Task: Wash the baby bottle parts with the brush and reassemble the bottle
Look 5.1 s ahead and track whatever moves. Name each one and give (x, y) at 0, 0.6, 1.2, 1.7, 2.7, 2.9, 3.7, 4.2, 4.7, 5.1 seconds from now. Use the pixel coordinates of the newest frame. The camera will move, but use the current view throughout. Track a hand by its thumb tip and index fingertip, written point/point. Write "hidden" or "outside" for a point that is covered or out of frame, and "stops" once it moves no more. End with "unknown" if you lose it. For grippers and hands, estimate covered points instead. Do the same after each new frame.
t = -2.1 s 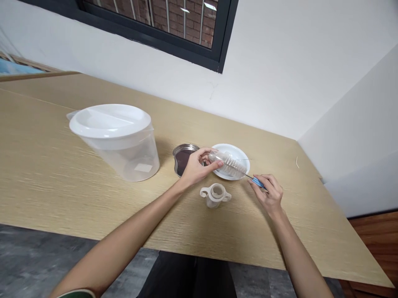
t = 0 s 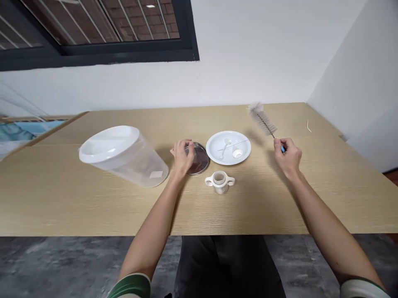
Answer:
bottle brush with blue handle: (268, 129) (265, 128) (268, 126) (240, 144) (241, 147) (243, 142) (238, 148) (237, 149) (236, 151) (243, 142)
clear bottle cap: (188, 149) hidden hidden hidden (182, 154) hidden hidden hidden hidden hidden
white screw collar ring: (237, 153) (237, 153) (236, 144) (212, 149) (209, 148) (208, 147) (206, 145) (202, 145) stops
left hand: (191, 143)/(193, 145) (226, 153)/(234, 145) (236, 153)/(236, 141) (214, 158)/(205, 144) (212, 156)/(206, 142) (210, 153)/(203, 141) (209, 152)/(201, 140) stops
right hand: (276, 141)/(277, 145) (274, 140)/(273, 144) (277, 138)/(272, 142) (256, 158)/(251, 154) (255, 160)/(252, 153) (257, 157)/(254, 149) (252, 160)/(249, 154) (253, 161)/(247, 154) (254, 160)/(246, 154) (255, 157)/(252, 148)

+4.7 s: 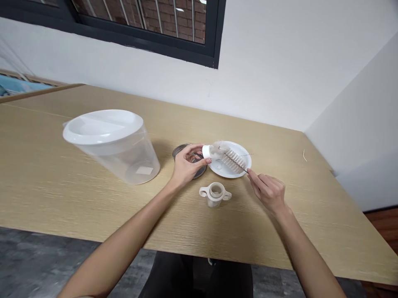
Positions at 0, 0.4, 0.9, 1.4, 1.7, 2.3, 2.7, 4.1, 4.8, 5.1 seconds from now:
bottle brush with blue handle: (238, 165) (247, 158) (246, 155) (236, 161) (242, 157) (240, 159) (235, 161) (244, 156) (237, 162) (241, 162)
left hand: (213, 160)/(205, 147) (211, 159)/(204, 145) (210, 156)/(205, 146) (212, 159)/(206, 146) (210, 156)/(204, 144) (206, 154)/(199, 142) (210, 157)/(203, 144) (206, 154)/(201, 143) (214, 163)/(205, 144) (214, 165)/(205, 146)
right hand: (254, 178)/(247, 171) (256, 175)/(254, 166) (260, 175)/(255, 166) (256, 179)/(249, 166) (260, 177)/(256, 164) (257, 178)/(252, 167) (254, 180)/(249, 168) (258, 178)/(257, 166) (255, 179)/(251, 167) (256, 179)/(254, 167)

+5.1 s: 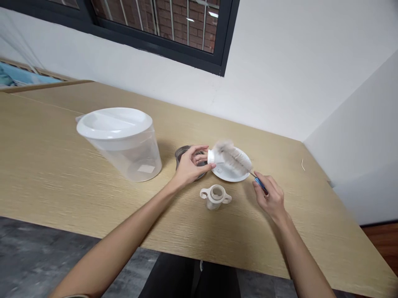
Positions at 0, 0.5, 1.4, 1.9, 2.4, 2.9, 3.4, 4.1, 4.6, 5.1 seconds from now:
bottle brush with blue handle: (242, 166) (237, 167) (243, 163) (236, 170) (240, 171) stops
left hand: (216, 167)/(208, 148) (215, 164)/(210, 149) (215, 165)/(206, 150) (215, 167)/(207, 149) (216, 168)/(213, 152) stops
right hand: (256, 184)/(254, 172) (255, 184)/(252, 173) (258, 181)/(255, 170) (251, 186)/(248, 175) (255, 184)/(252, 176) (254, 185)/(254, 177) (254, 185)/(253, 181) stops

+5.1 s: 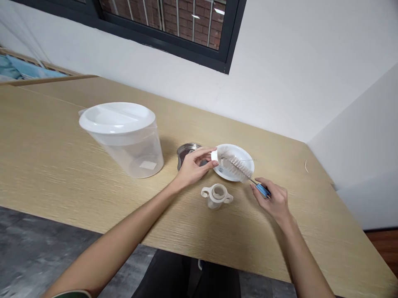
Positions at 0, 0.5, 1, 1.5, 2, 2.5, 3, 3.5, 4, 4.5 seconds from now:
bottle brush with blue handle: (244, 174) (244, 175) (243, 173) (243, 172) (242, 172) (244, 175) (245, 175) (244, 174) (245, 172) (257, 161)
white screw collar ring: (215, 156) (215, 157) (215, 156) (215, 155) (217, 158) (216, 157) (218, 159) (215, 157) (217, 157) (202, 148)
left hand: (219, 163)/(219, 150) (218, 165)/(219, 150) (218, 165)/(219, 149) (219, 163)/(219, 150) (220, 165)/(220, 153) (220, 165)/(219, 152) (220, 169)/(222, 153) (218, 160)/(217, 153) (220, 167)/(214, 148) (208, 151)/(204, 144)
right hand: (253, 187)/(256, 182) (254, 188)/(255, 187) (254, 187)/(254, 186) (255, 186)/(254, 185) (255, 184)/(254, 186) (255, 187)/(254, 186) (256, 186)/(255, 187) (255, 187)/(253, 185) (255, 187)/(254, 183) (266, 180)/(265, 176)

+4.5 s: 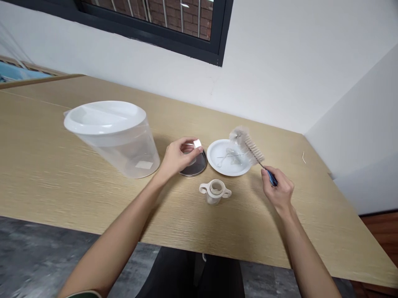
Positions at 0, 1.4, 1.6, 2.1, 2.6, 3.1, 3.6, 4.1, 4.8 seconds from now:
bottle brush with blue handle: (254, 155) (272, 147) (271, 147) (246, 161) (239, 163) (250, 158) (252, 156) (238, 165) (251, 154)
white screw collar ring: (197, 145) hidden hidden (196, 168) stops
clear silicone nipple: (230, 152) (236, 156) (236, 155) (215, 150) (211, 156) (213, 155) (212, 153) (210, 153) (205, 147)
left hand: (204, 148)/(199, 140) (232, 162)/(237, 157) (236, 160)/(237, 154) (214, 159)/(210, 149) (214, 162)/(209, 151) (213, 161)/(207, 150) (213, 159)/(208, 150) (211, 157)/(205, 150) (205, 146)/(207, 143)
right hand: (263, 173)/(263, 170) (279, 165)/(277, 164) (279, 166)/(277, 163) (258, 176)/(258, 175) (255, 178)/(251, 168) (259, 174)/(256, 165) (260, 176)/(258, 166) (250, 180)/(249, 173) (259, 171)/(258, 172)

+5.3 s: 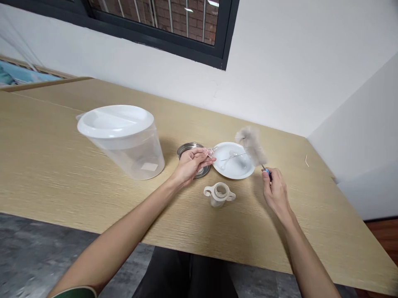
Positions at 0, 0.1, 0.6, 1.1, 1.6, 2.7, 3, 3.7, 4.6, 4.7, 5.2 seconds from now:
bottle brush with blue handle: (256, 154) (254, 156) (254, 157) (252, 157) (240, 164) (274, 159) (265, 170) (262, 175) stops
clear silicone nipple: (211, 152) (210, 152) (213, 152) (211, 152) (212, 152) (197, 157) (200, 156) hidden hidden hidden hidden
translucent bottle straw: (225, 162) (225, 162) (225, 162) (225, 162) (225, 162) (225, 162) (225, 162) (224, 160) (232, 154) (235, 152) (238, 150)
thin wire straw brush: (234, 156) (234, 156) (234, 156) (234, 156) (234, 156) (234, 156) (234, 156) (234, 156) (261, 139) (268, 134) (260, 133)
left hand: (212, 152)/(209, 153) (211, 151)/(208, 153) (212, 153)/(211, 151) (215, 157)/(212, 145) (213, 159)/(210, 146) (206, 155)/(204, 159) (210, 154)/(208, 156) (235, 154)/(231, 152) (237, 156)/(238, 150) (237, 157)/(238, 150) (242, 155)/(245, 148)
right hand: (266, 174)/(262, 173) (261, 176)/(260, 174) (262, 176)/(260, 172) (263, 177)/(260, 173) (255, 181)/(252, 176) (278, 173)/(274, 173) (267, 180)/(266, 179) (253, 147)/(254, 150) (277, 120)/(272, 127) (297, 112)/(287, 119) (283, 113)/(273, 118)

